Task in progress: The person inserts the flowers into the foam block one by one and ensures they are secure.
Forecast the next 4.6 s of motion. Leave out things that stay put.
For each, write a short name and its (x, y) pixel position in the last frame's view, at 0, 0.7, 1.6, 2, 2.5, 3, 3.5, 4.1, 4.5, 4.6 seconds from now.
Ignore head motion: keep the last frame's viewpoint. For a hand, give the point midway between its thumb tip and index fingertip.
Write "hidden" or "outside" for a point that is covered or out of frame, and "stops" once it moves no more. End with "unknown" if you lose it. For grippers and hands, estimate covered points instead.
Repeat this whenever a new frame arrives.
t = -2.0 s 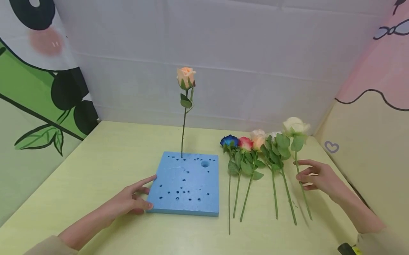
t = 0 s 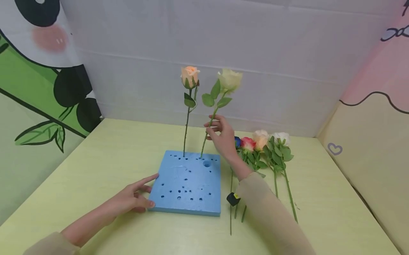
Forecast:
cream-yellow rose: (214, 115) (210, 115) (207, 116) (208, 117) (205, 118) stops
right hand: (202, 122) (198, 124) (195, 126) (195, 129) (193, 130) (192, 135) stops

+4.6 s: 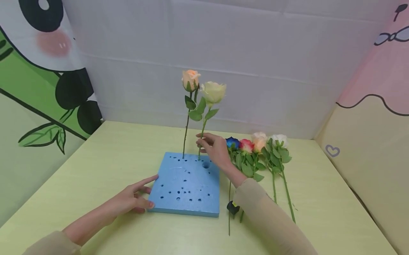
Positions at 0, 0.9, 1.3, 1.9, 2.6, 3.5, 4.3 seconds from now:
right hand: (192, 138) (191, 139) (191, 140) (192, 137) (206, 139) (230, 148) (257, 152)

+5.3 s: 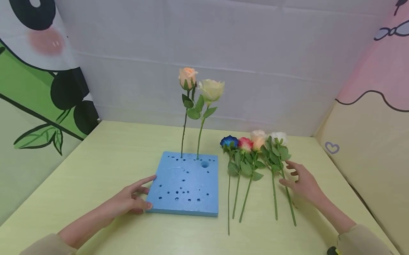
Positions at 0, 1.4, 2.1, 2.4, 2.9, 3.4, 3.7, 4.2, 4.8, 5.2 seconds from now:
white rose: (284, 177) (286, 176) (286, 176) (286, 173) (281, 155) (262, 132) (253, 124) (240, 110) (233, 108) (229, 107)
right hand: (276, 170) (278, 177) (279, 175) (280, 173) (275, 156) (255, 140) (245, 133) (230, 126) (220, 126) (218, 125)

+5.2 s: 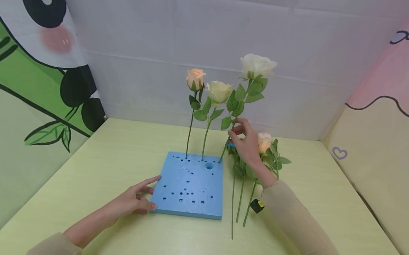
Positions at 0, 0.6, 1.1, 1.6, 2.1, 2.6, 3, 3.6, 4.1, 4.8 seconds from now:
white rose: (238, 110) (236, 110) (236, 111) (232, 111) (231, 112) stops
right hand: (224, 127) (222, 131) (220, 132) (218, 134) (217, 137) (217, 139) stops

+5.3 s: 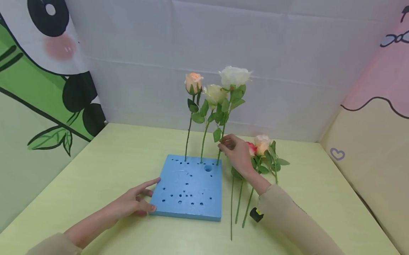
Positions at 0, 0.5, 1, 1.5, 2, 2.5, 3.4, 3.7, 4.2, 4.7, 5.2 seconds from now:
pale pink rose: (276, 179) (276, 179) (276, 179) (276, 179) (276, 179) (276, 179) (279, 178) (278, 176) (284, 170) (288, 155) (285, 137)
right hand: (214, 143) (215, 145) (235, 149) (259, 158) (267, 166) (269, 177) (270, 178) (270, 177) (276, 171) (280, 159) (276, 149)

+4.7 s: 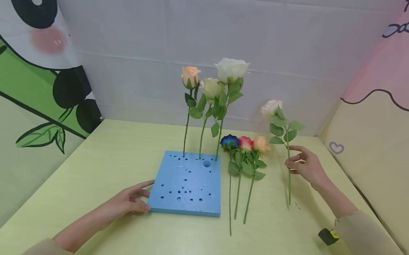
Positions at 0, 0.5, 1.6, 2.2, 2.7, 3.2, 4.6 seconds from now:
pale pink rose: (288, 150) (285, 132) (254, 113) (219, 104) (191, 108) (173, 113) (157, 128)
right hand: (279, 154) (276, 145) (240, 133) (207, 130) (181, 133) (164, 139) (155, 156)

